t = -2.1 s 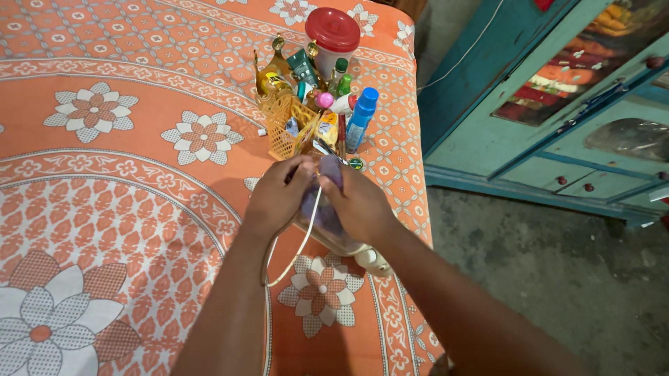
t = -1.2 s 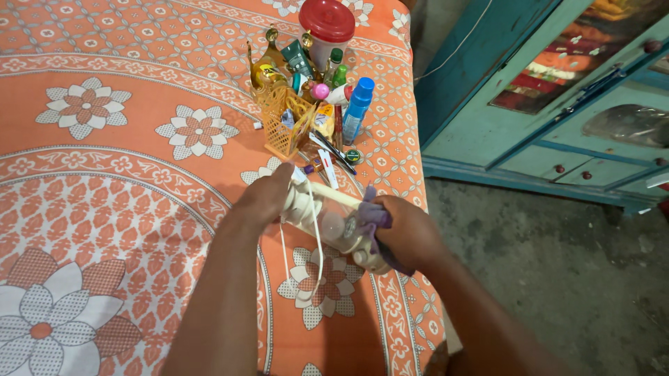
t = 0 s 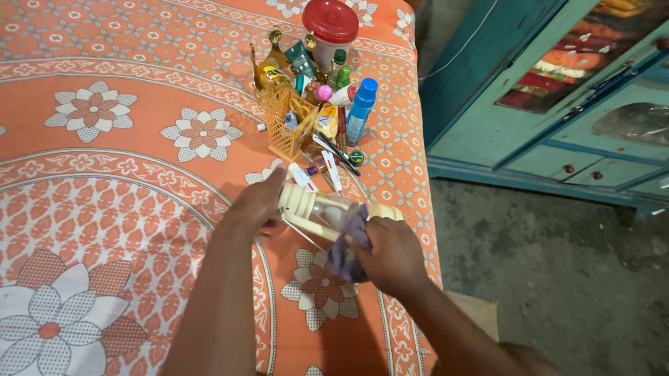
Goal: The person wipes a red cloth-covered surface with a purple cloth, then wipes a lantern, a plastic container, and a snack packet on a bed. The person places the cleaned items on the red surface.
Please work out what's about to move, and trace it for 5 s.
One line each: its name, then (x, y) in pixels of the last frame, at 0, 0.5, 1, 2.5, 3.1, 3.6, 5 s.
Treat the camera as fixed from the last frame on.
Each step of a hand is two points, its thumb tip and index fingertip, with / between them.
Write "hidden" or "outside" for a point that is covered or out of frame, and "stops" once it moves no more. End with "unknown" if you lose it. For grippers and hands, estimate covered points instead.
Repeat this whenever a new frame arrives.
cream lantern: (329, 214) (320, 214) (325, 242) (336, 237) (339, 233) (328, 203) (319, 197)
purple cloth: (348, 249) (344, 223) (317, 212) (323, 172) (352, 191) (388, 187) (370, 197)
left hand: (283, 170)/(283, 198) (302, 173)/(293, 167) (303, 178)/(293, 164) (312, 172)/(308, 164) (311, 171)/(308, 164) (290, 154)/(285, 147) (276, 155)/(272, 152)
right hand: (348, 241)/(365, 237) (347, 244)/(355, 206) (320, 206)/(327, 187) (321, 178)/(322, 160) (357, 200)/(349, 186) (384, 184)/(395, 170) (367, 206)/(372, 191)

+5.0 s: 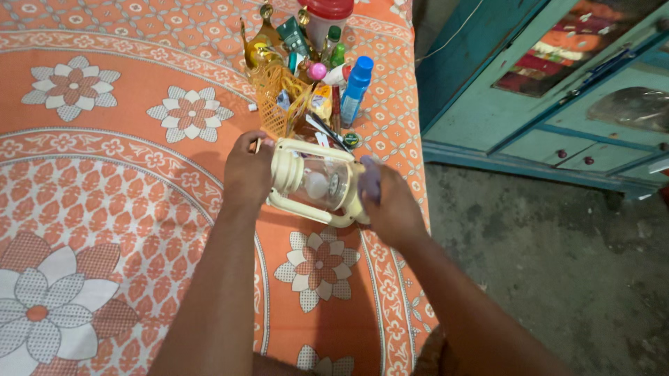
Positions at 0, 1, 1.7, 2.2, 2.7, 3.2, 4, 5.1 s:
cream lantern: (317, 183) (318, 201) (316, 199) (324, 197) (320, 199) (322, 209) (328, 214) (316, 209)
purple cloth: (369, 182) (377, 193) (368, 204) (386, 212) (386, 219) (409, 180) (374, 199) (350, 204)
left hand: (271, 140)/(268, 137) (264, 141)/(265, 164) (263, 150)/(259, 169) (282, 150)/(274, 144) (281, 155)/(252, 168) (287, 164)/(275, 151) (302, 164)/(284, 148) (283, 149)/(251, 154)
right hand: (366, 191)/(371, 176) (366, 196)/(368, 192) (357, 209)/(371, 198) (373, 181)/(375, 185) (390, 206)/(373, 202) (402, 166)/(401, 169) (379, 191)/(387, 195) (354, 208)/(347, 197)

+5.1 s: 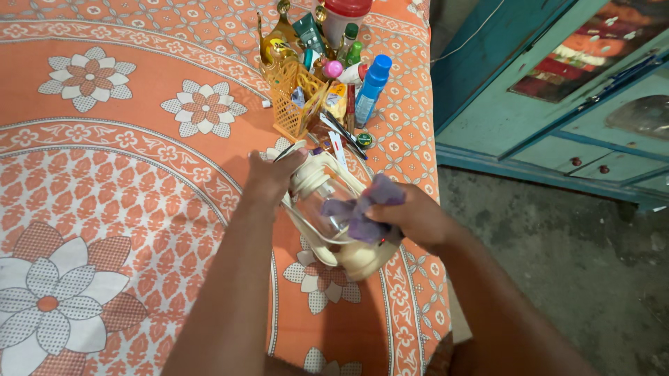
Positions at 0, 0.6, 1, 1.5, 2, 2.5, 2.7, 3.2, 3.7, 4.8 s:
cream lantern: (330, 212) (346, 189) (344, 191) (339, 191) (320, 185) (325, 185) (327, 187) (343, 197) (336, 181) (333, 167)
purple cloth: (368, 209) (372, 130) (381, 160) (387, 196) (371, 198) (379, 194) (392, 196) (400, 203) (381, 176) (381, 190)
left hand: (301, 151)/(267, 155) (306, 136)/(281, 122) (307, 140)/(267, 133) (296, 134)/(257, 141) (269, 143)/(240, 169) (273, 140)/(250, 160) (277, 138)/(267, 145) (302, 141)/(285, 131) (288, 125)/(296, 154) (316, 153)/(294, 125)
right hand: (372, 213)/(365, 202) (373, 131)/(374, 115) (371, 161)/(367, 156) (375, 212)/(382, 210) (353, 222)/(369, 202) (376, 207)/(385, 190) (382, 197)/(395, 191) (396, 182)/(386, 188) (368, 195)/(374, 178) (388, 198)/(396, 183)

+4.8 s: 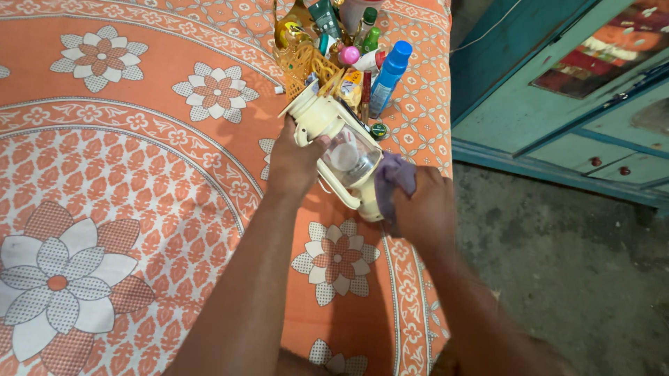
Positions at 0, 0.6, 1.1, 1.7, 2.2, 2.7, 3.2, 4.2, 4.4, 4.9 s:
cream lantern: (344, 155) (352, 156) (358, 158) (341, 129) (353, 148) (355, 161) (357, 166) (349, 162) (352, 160) (356, 166)
purple cloth: (393, 181) (395, 177) (397, 191) (355, 137) (378, 170) (375, 131) (377, 121) (392, 205) (390, 198) (405, 209)
left hand: (328, 139)/(305, 108) (339, 144)/(315, 104) (342, 142)/(306, 107) (337, 135)/(320, 106) (336, 134)/(317, 107) (336, 132)/(322, 112) (334, 139)/(320, 113) (317, 132)/(317, 125) stops
right hand: (400, 189)/(408, 173) (396, 160)/(400, 162) (393, 191)/(407, 184) (345, 156)/(367, 115) (359, 212)/(353, 183) (373, 136)/(381, 104) (373, 108)/(379, 103) (381, 214)/(386, 190) (369, 216)/(404, 176) (413, 178)/(411, 196)

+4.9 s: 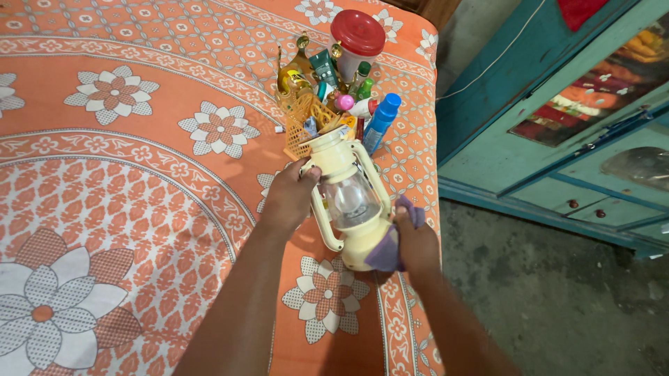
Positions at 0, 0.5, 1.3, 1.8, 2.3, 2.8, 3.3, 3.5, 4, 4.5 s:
cream lantern: (348, 198) (350, 198) (259, 128) hidden hidden hidden hidden hidden outside outside
purple cloth: (393, 240) (388, 195) (307, 321) stops
left hand: (317, 169)/(315, 161) (337, 180)/(334, 172) (186, 85)/(196, 96) unknown
right hand: (401, 211)/(399, 228) (376, 195)/(384, 187) (370, 165)/(360, 161) unknown

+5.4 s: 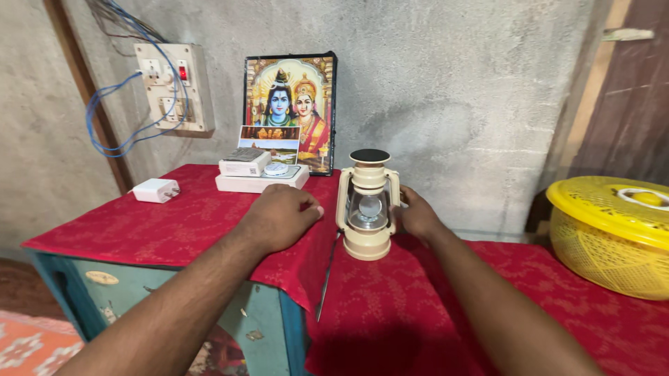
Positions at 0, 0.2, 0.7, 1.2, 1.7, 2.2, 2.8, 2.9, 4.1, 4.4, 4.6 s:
cream lantern: (368, 206) (355, 192) (355, 192) (355, 192) (355, 192) (355, 192) (355, 192) (355, 192) hidden hidden hidden
left hand: (320, 210)/(312, 211) (322, 207)/(316, 210) (313, 262)/(319, 260) outside unknown
right hand: (392, 208)/(394, 189) (405, 201)/(418, 183) (361, 324)/(390, 288) outside unknown

